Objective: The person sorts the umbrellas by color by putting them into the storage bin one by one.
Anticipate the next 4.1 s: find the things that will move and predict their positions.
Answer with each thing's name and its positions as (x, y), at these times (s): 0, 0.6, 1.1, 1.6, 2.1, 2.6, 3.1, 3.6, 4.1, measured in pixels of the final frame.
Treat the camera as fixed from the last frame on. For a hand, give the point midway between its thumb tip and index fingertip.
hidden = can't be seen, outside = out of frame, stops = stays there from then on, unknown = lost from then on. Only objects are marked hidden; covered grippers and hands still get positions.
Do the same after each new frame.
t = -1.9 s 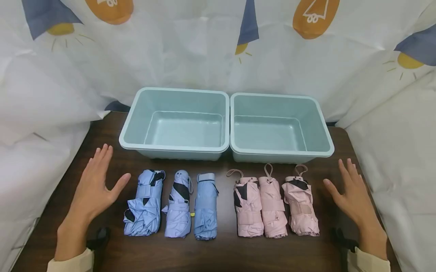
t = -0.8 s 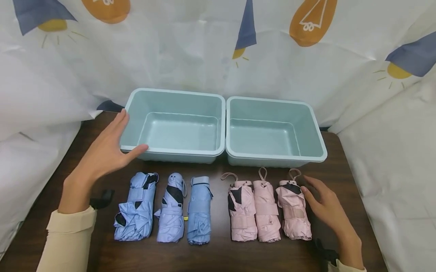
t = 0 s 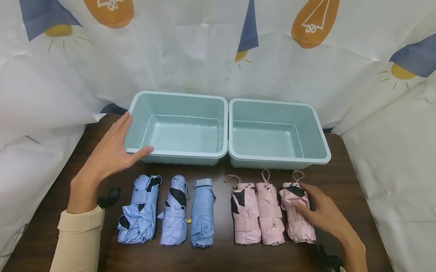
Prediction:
pink folded umbrella with black patch: (298, 212) (298, 212) (298, 212) (296, 212) (295, 212) (297, 211) (306, 211) (314, 210) (321, 197)
right hand: (292, 195) (291, 195) (292, 198) (292, 199) (293, 201) (294, 203) (305, 205) (312, 207) (321, 194)

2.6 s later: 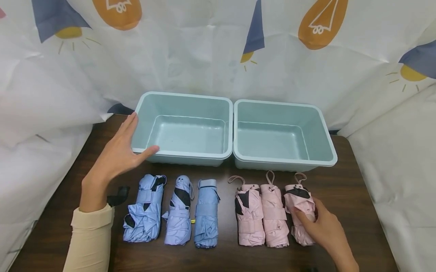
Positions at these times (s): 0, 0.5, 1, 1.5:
pink folded umbrella with black patch: (302, 214) (311, 213) (319, 213) (326, 199)
right hand: (298, 206) (310, 207) (317, 210) (327, 197)

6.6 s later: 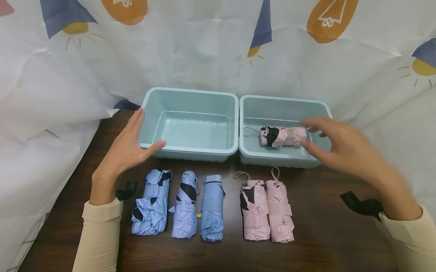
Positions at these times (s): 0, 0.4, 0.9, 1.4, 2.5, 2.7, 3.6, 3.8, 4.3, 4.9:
plain pink folded umbrella: (280, 211) (280, 211) (280, 211) (280, 211) (278, 211) (280, 211) (283, 211) (286, 212) (292, 209) (297, 202)
right hand: (297, 137) (290, 157) (279, 185) (272, 195) (271, 197) (273, 198) (277, 199) (279, 200) (284, 197) (288, 189)

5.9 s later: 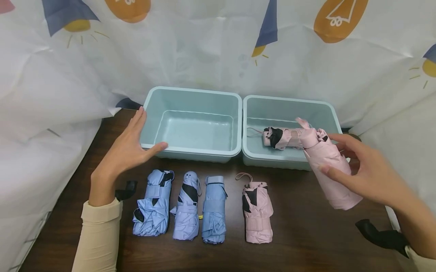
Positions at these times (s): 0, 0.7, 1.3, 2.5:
plain pink folded umbrella: (330, 168) (315, 135) (311, 128) (302, 135)
right hand: (318, 155) (302, 130) (300, 123) (294, 135)

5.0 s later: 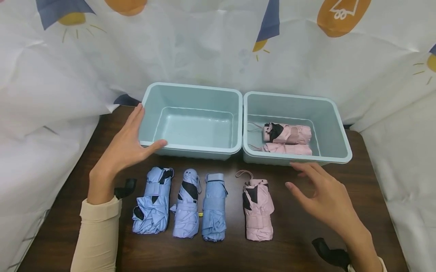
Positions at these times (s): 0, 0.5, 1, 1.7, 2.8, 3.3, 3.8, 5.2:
pink folded umbrella with black patch: (258, 210) (258, 210) (258, 210) (256, 210) (257, 211) (256, 211) (255, 212) (274, 186)
right hand: (285, 177) (267, 188) (256, 198) (253, 201) (253, 203) (252, 203) (250, 204) (269, 179)

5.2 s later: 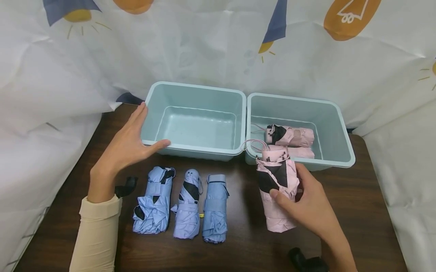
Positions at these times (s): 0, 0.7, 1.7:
pink folded umbrella with black patch: (278, 189) (303, 163) (283, 117)
right hand: (272, 181) (299, 152) (278, 105)

